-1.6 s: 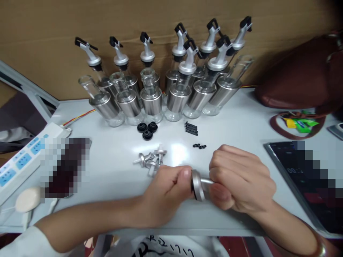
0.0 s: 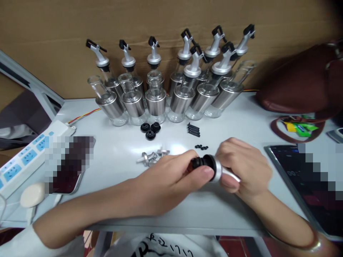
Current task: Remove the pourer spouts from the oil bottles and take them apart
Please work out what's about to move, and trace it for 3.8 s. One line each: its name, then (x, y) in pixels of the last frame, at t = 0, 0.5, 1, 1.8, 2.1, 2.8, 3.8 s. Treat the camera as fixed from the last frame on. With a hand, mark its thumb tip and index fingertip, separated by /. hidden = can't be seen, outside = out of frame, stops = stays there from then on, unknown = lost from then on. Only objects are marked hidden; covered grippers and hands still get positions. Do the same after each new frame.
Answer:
silver pourer spout body: (219, 170) (206, 168) (194, 158) (201, 151) (190, 143) (177, 157) (172, 159)
black rubber stopper: (204, 166) (194, 167) (187, 156) (156, 130) (161, 134) (163, 136) (160, 137)
left hand: (212, 164)/(194, 180) (205, 172)/(182, 164) (187, 146)/(175, 161) (155, 132)/(155, 128) (159, 134)/(159, 132) (162, 137)/(161, 135) (151, 174)/(166, 150)
right hand: (226, 179)/(220, 180) (195, 149)/(213, 176) (197, 151)/(206, 177) (209, 154)/(199, 153) (200, 147)/(191, 142) (180, 160)/(186, 166) (178, 170)/(169, 152)

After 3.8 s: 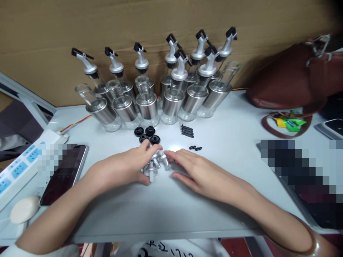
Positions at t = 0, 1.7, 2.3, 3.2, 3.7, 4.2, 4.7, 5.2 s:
glass oil bottle with steel sleeve: (172, 104) (172, 104) (169, 102) (199, 191) (194, 196) (196, 196) (192, 187) (196, 194)
silver pourer spout body: (180, 70) (180, 70) (178, 66) hidden (182, 142) (194, 121) (204, 131) (224, 148)
black rubber stopper: (178, 82) hidden hidden hidden (184, 155) (193, 135) (201, 138) (218, 162)
black plastic spout lever: (186, 59) hidden hidden hidden (174, 118) (198, 96) (214, 112) (218, 134)
small black spout cap: (178, 54) hidden hidden hidden hidden hidden hidden (212, 146)
right hand: (173, 173)/(162, 155) (175, 80)/(184, 61) (167, 71)/(172, 66) unknown

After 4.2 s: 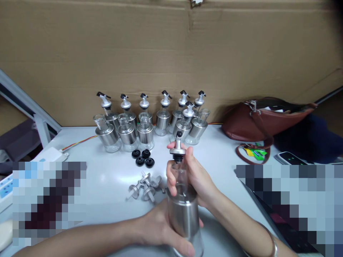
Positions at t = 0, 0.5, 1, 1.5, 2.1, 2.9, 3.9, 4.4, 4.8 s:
glass oil bottle with steel sleeve: (184, 213) (182, 209) (184, 210) (191, 185) (163, 135) (166, 132) stops
silver pourer spout body: (178, 148) (185, 155) (196, 166) (224, 155) (174, 123) (178, 149) (204, 153) (200, 155) (195, 158)
black rubber stopper: (178, 158) (185, 160) (194, 178) hidden hidden hidden hidden hidden hidden
black plastic spout lever: (180, 133) (190, 143) (192, 156) (228, 142) (170, 115) (171, 143) (197, 148) (193, 149) (188, 153)
small black spout cap: hidden hidden (190, 165) (224, 153) hidden hidden hidden hidden hidden
left hand: outside/(201, 228) outside/(199, 224) outside/(201, 229) (201, 240)/(191, 200) (201, 232)/(192, 207) (186, 240)/(194, 235) unknown
right hand: (185, 145)/(165, 152) (187, 149)/(184, 151) (176, 181)/(188, 169) (192, 155)/(214, 152) (175, 128)/(167, 121) (172, 152)/(174, 150) (189, 149)/(202, 158) (186, 152)/(197, 159) (180, 156)/(192, 162)

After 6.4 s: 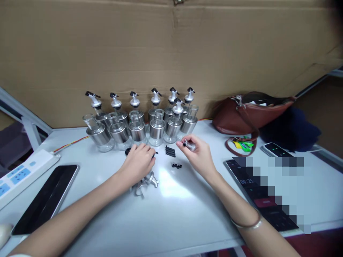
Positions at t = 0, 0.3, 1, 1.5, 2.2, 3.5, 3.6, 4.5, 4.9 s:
silver pourer spout body: (190, 146) (188, 147) (192, 143) (193, 143) (192, 144) (165, 195) stops
black plastic spout lever: (155, 153) (158, 155) (165, 160) (168, 162) (173, 154) stops
left hand: (152, 157)/(153, 156) (155, 152)/(160, 154) (164, 153)/(164, 157) (167, 155)/(167, 157) (171, 158)/(173, 160) (178, 198)/(174, 217) (176, 200)/(173, 217) (177, 201)/(171, 208) (174, 198)/(173, 207)
right hand: (177, 142)/(182, 146) (175, 143)/(180, 145) (180, 139)/(185, 144) (180, 140)/(184, 144) (180, 140)/(183, 144) (159, 178)/(165, 185) (159, 175)/(169, 185) (161, 176)/(177, 192) (160, 174)/(172, 186)

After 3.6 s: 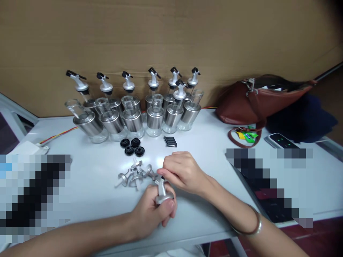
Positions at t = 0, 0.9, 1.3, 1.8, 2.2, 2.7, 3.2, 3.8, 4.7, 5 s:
silver pourer spout body: (163, 194) (162, 193) (162, 191) (166, 195) (168, 195) (170, 192) (170, 192) (170, 191) (168, 189) (166, 188)
small black spout cap: hidden hidden hidden (165, 144) (182, 153) (180, 154) (174, 156) (173, 156) (171, 155) (171, 154)
left hand: (175, 198)/(171, 212) (176, 199)/(170, 203) (174, 196)/(172, 202) (178, 200)/(177, 208) (181, 205)/(176, 198) (183, 202)/(174, 193) (183, 201)/(173, 191) (184, 201)/(174, 192) (183, 197)/(173, 189) (180, 196)/(175, 181)
right hand: (157, 170)/(168, 180) (160, 170)/(176, 188) (158, 168)/(171, 182) (172, 149)/(164, 150) (185, 152)/(180, 155) (187, 156)/(178, 157) (184, 158)/(173, 157) (182, 160)/(169, 157) (168, 163)/(173, 166) (160, 180)/(176, 184)

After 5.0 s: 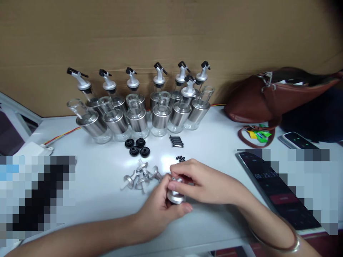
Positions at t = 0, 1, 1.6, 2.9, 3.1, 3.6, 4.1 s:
silver pourer spout body: (176, 193) (176, 188) (174, 183) (183, 175) (183, 166) (183, 160) (182, 143)
black rubber stopper: hidden (167, 187) (166, 181) (172, 173) (174, 165) (175, 159) (166, 140)
left hand: (193, 204)/(184, 184) (174, 164)/(160, 193) (167, 164)/(155, 184) (180, 170)/(166, 176) (176, 156)/(164, 171) (177, 149)/(161, 170) (163, 141)/(165, 137)
right hand: (168, 185)/(186, 189) (185, 197)/(186, 194) (177, 196)/(174, 180) (182, 184)/(190, 191) (180, 176)/(183, 175) (185, 164)/(184, 163) (186, 139)/(189, 160)

